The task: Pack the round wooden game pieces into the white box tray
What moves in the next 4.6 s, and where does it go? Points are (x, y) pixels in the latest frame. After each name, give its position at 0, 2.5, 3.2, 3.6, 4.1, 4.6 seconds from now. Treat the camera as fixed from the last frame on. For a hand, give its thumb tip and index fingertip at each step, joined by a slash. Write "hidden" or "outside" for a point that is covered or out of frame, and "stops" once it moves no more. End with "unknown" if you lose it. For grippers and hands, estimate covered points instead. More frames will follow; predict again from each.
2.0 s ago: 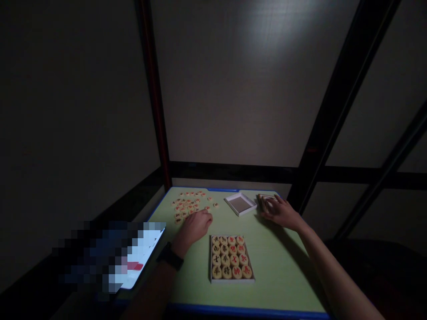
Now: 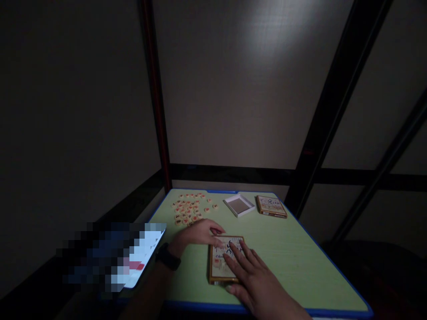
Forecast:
box tray filled with game pieces: (228, 265) hidden (220, 167) (220, 167) (220, 167) (235, 193)
small printed box lid: (228, 258) (243, 200) (243, 200) (243, 200) (243, 200) (239, 198)
white box tray: (239, 205) hidden (226, 235) stops
right hand: (228, 290)/(223, 256) (206, 190)/(204, 194) (191, 187)/(191, 199) (181, 189)/(182, 200) (192, 184)/(185, 195) (240, 191)/(239, 192)

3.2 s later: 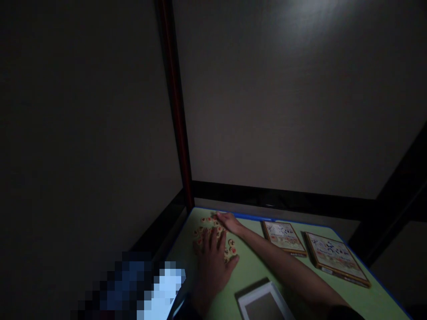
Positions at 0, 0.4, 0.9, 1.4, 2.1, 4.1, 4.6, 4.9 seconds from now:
large printed box lid: (336, 258) (336, 258) (336, 258) (336, 258) (360, 300) (366, 310) stops
white box tray: (265, 306) (265, 306) (265, 306) (265, 306) outside (277, 283) (269, 274) (268, 275)
pile of round wooden game pieces: (213, 237) (214, 238) (212, 241) (205, 241) (209, 245) stops
left hand: (232, 255)/(225, 232) (233, 251)/(223, 232) (233, 250)/(223, 233) (233, 252)/(239, 241) outside/(273, 314) (257, 290)/(255, 289) (260, 295)/(264, 279) (259, 295)/(264, 275)
right hand: (215, 210)/(214, 224) (204, 213)/(204, 224) (217, 210)/(208, 219) (281, 227)/(277, 225) outside/(342, 290) (218, 245)/(215, 249) (206, 239)/(203, 242) (207, 240)/(202, 241)

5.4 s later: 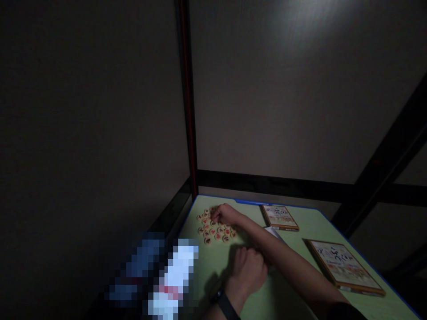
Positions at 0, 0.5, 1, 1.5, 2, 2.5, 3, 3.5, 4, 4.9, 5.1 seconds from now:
left hand: (262, 262)/(260, 263) (262, 258)/(261, 258) (262, 261)/(260, 261) (263, 255)/(261, 258) (263, 256)/(261, 258) (263, 262)/(261, 263) (263, 262)/(261, 262) (258, 269)/(256, 262) (259, 268)/(259, 261) (256, 233)/(256, 231) (253, 236)/(257, 236)
right hand: (220, 220)/(213, 223) (230, 210)/(226, 214) (222, 210)/(219, 214) (234, 214)/(232, 219) (232, 210)/(226, 213) (218, 215)/(214, 216) (216, 215)/(214, 215) (207, 211)/(206, 209) (206, 212)/(203, 208) (272, 250)/(260, 243) (274, 255)/(261, 249)

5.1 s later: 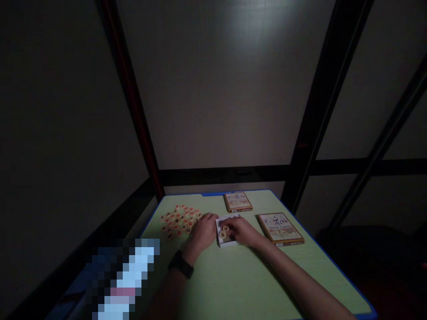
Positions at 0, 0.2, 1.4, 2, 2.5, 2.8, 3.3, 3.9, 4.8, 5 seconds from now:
white box tray: (230, 230) (230, 232) (238, 239) stops
left hand: (214, 222)/(219, 221) (214, 224)/(220, 222) (222, 228)/(225, 224) (222, 229)/(225, 224) (224, 233)/(225, 225) (224, 231)/(225, 225) (219, 226)/(225, 224) stops
right hand: (232, 233)/(221, 231) (232, 233)/(221, 230) (231, 226)/(224, 228) (232, 229)/(223, 228) (234, 227)/(227, 227) (234, 226)/(227, 227) (236, 245)/(224, 241) (239, 240)/(231, 241) (230, 230)/(226, 227) (229, 230)/(227, 227)

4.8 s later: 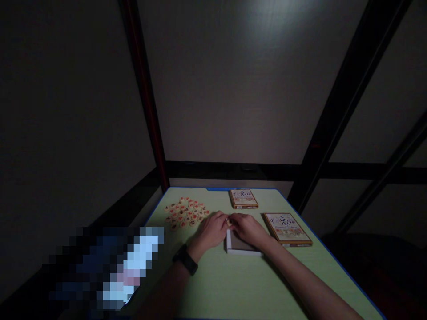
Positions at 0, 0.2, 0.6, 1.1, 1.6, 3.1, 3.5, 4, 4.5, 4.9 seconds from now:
round wooden game piece: hidden hidden hidden hidden hidden hidden hidden hidden (220, 203) (238, 215)
left hand: (225, 221)/(229, 222) (225, 221)/(229, 223) (226, 221)/(229, 222) (226, 221)/(229, 222) (226, 221)/(229, 221) (162, 212)/(168, 209) (167, 206)/(169, 208) (180, 203)/(180, 202) (219, 204)/(222, 203) (237, 217)/(241, 213)
right hand: (234, 226)/(230, 223) (233, 226)/(231, 223) (233, 226)/(230, 223) (234, 226)/(230, 223) (233, 226)/(229, 223) (238, 224)/(232, 225) (238, 223)/(233, 224) (239, 223)/(234, 224) (236, 214)/(234, 208) (240, 210)/(237, 210)

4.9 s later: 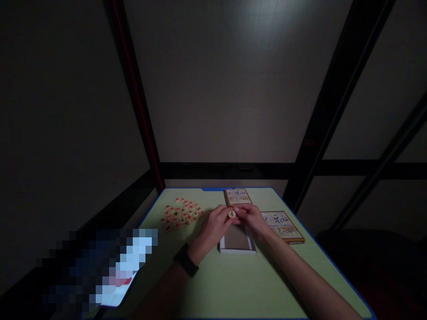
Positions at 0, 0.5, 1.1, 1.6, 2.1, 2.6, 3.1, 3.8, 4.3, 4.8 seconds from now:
round wooden game piece: (232, 214) (234, 213) (230, 221) stops
round wooden game piece: hidden (225, 212) (221, 212) (222, 216) (222, 215) (224, 216) (223, 222) stops
left hand: (231, 217)/(235, 213) (227, 215)/(229, 208) (222, 216)/(223, 209) (224, 219)/(225, 215) (224, 220)/(225, 215) (228, 222)/(227, 217) (224, 227)/(228, 218) (223, 225)/(229, 219) (223, 226)/(229, 219) (227, 225)/(229, 214)
right hand: (233, 209)/(231, 209) (232, 209)/(231, 209) (234, 224)/(230, 221) (234, 225)/(229, 224) (235, 224)/(230, 223) (230, 221)/(224, 218) (233, 224)/(228, 223) stops

